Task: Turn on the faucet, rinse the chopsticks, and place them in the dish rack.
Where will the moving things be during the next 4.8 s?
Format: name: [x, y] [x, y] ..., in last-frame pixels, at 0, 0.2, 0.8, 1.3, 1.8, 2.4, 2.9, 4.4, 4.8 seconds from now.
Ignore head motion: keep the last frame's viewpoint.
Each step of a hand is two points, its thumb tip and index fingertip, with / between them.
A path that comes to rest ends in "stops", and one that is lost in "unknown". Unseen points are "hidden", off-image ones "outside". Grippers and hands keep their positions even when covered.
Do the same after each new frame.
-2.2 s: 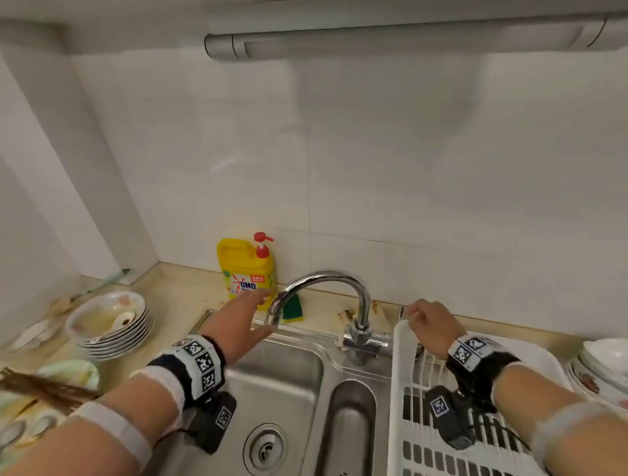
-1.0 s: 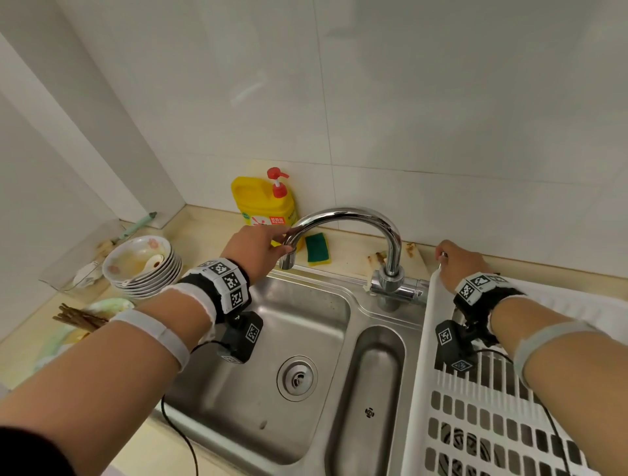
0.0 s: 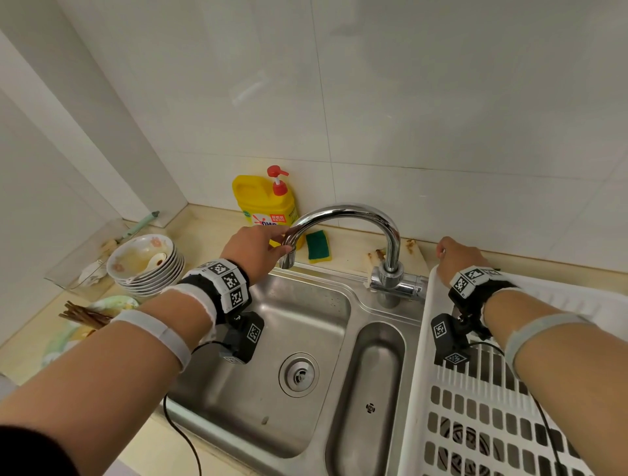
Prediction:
bundle of brown wooden chopsticks: [91, 317] [91, 317] [91, 317] [91, 317] [91, 317] [91, 317] [91, 317] [71, 321] [82, 276]
left hand: [289, 244]/[294, 231] [288, 244]/[294, 230] [288, 245]/[294, 233] [288, 247]/[295, 234] [288, 249]/[294, 237] [288, 248]/[295, 235] [277, 259]/[282, 240] [33, 331]/[43, 318] [34, 255]/[17, 262]
right hand: [452, 262]/[442, 257] [452, 260]/[443, 257] [451, 260]/[443, 256] [450, 261]/[442, 252] [453, 262]/[443, 255] [455, 260]/[444, 258] [427, 234]/[434, 220] [119, 326]/[129, 322] [125, 301]/[133, 294]

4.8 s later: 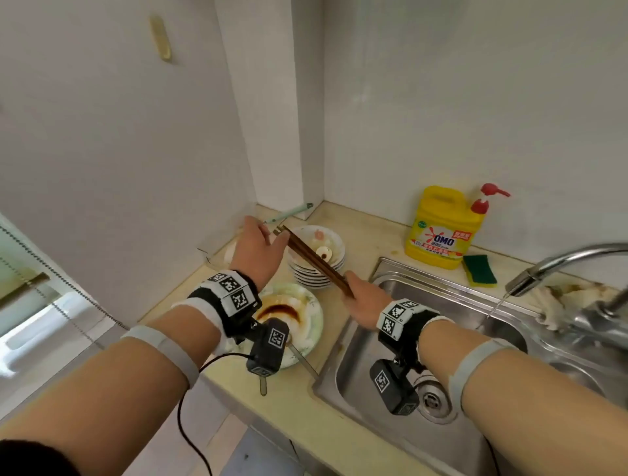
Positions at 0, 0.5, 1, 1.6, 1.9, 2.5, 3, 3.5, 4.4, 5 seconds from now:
bundle of brown wooden chopsticks: [316, 260] [491, 315] [503, 324] [504, 324] [511, 343] [520, 351] [525, 353] [516, 340] [515, 334] [515, 346]
left hand: [286, 231]/[269, 234] [467, 280]/[458, 280] [485, 299]/[483, 303] [502, 313]/[502, 318] [504, 323]/[504, 329] [506, 320]/[515, 327] [503, 314]/[504, 328] [495, 309]/[491, 314] [487, 311]/[486, 315] [503, 318]/[511, 321]
right hand: [341, 293]/[342, 287] [508, 354]/[508, 352] [522, 363]/[528, 370] [519, 352]/[519, 369] [528, 364]/[524, 375] [524, 365]/[517, 370] [535, 376]/[538, 390] [543, 366]/[544, 378] [538, 360]/[540, 370] [519, 361]/[511, 368]

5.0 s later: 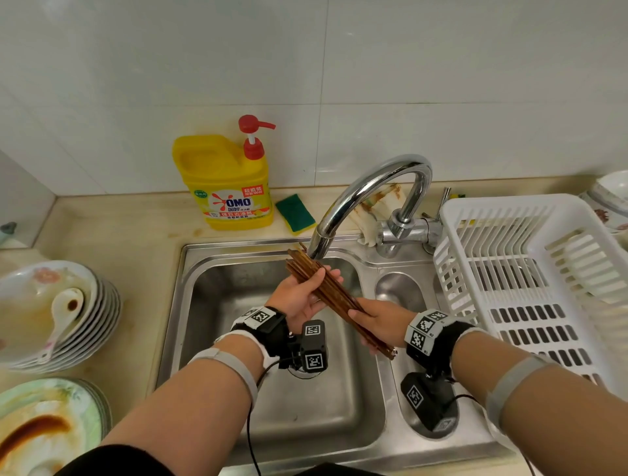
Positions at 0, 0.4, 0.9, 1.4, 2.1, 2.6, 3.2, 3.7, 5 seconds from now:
bundle of brown wooden chopsticks: [339, 300] [336, 303] [335, 302] [329, 300] [316, 285] [299, 280] [280, 273] [254, 264] [315, 262]
left hand: [323, 272]/[331, 270] [319, 269]/[326, 272] [315, 272]/[329, 265] [314, 272]/[326, 262] [305, 259]/[311, 257] [297, 264]/[305, 260] [274, 257]/[285, 249] [247, 250]/[254, 244] [307, 251]/[314, 254]
right hand: [348, 310]/[345, 317] [342, 309]/[342, 320] [343, 313]/[339, 316] [337, 312]/[334, 316] [340, 300]/[335, 306] [329, 288]/[328, 301] [330, 276]/[321, 274] [310, 271]/[306, 260] [364, 256]/[361, 245]

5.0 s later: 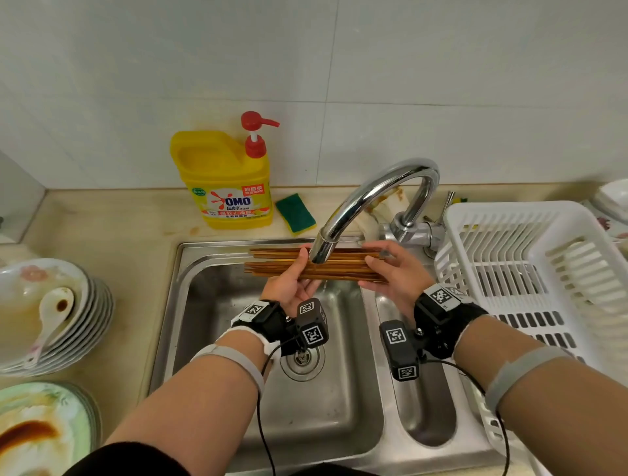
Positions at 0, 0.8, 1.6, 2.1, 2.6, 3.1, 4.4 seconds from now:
bundle of brown wooden chopsticks: [316, 265] [315, 275] [298, 278] [285, 278] [285, 280] [286, 269] [286, 279]
left hand: [308, 253]/[315, 257] [307, 263]/[312, 260] [287, 259]/[299, 255] [275, 268]/[282, 253] [275, 256]/[274, 253] [284, 252]/[296, 264] [278, 264]/[292, 261]
right hand: [367, 260]/[363, 248] [363, 267]/[356, 262] [344, 276]/[338, 274] [330, 276]/[323, 276] [327, 274]/[315, 281] [334, 267]/[324, 262] [334, 267]/[326, 266]

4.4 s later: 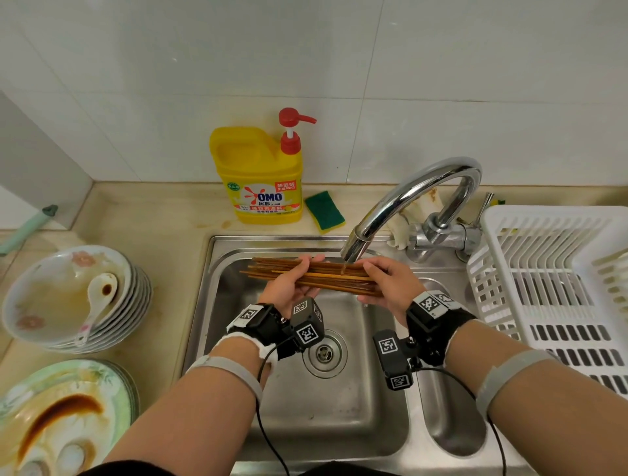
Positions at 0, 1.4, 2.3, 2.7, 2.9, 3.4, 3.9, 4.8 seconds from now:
bundle of brown wooden chopsticks: [314, 276] [350, 268] [360, 272] [359, 274] [353, 278] [330, 271] [320, 269] [316, 276]
left hand: [307, 260]/[320, 258] [346, 255]/[350, 259] [352, 261]/[362, 262] [343, 264]/[350, 261] [339, 267]/[341, 262] [323, 270]/[321, 247] [314, 270]/[313, 245] [299, 251]/[313, 249]
right hand: [363, 266]/[355, 265] [402, 266]/[402, 265] [396, 263]/[395, 269] [393, 275]/[390, 267] [386, 282]/[384, 274] [368, 271]/[364, 269] [357, 271]/[352, 275] [344, 280]/[342, 286]

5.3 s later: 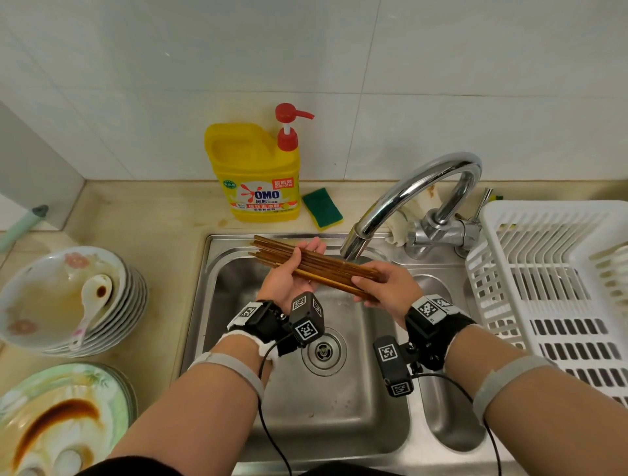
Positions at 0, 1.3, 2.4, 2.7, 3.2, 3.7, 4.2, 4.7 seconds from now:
bundle of brown wooden chopsticks: [318, 267] [321, 262] [317, 264] [304, 269] [305, 271] [318, 270] [348, 269] [350, 274]
left hand: [297, 251]/[310, 242] [317, 268]/[315, 237] [302, 255]/[311, 242] [295, 257]/[301, 247] [297, 262]/[301, 253] [307, 258]/[315, 250] [336, 263]/[344, 256] [331, 263]/[343, 258]
right hand: [353, 281]/[352, 272] [357, 281]/[362, 258] [372, 257]/[373, 267] [364, 257]/[348, 259] [368, 260]/[355, 247] [377, 255]/[360, 257] [410, 260]/[393, 262] [415, 265]/[395, 266]

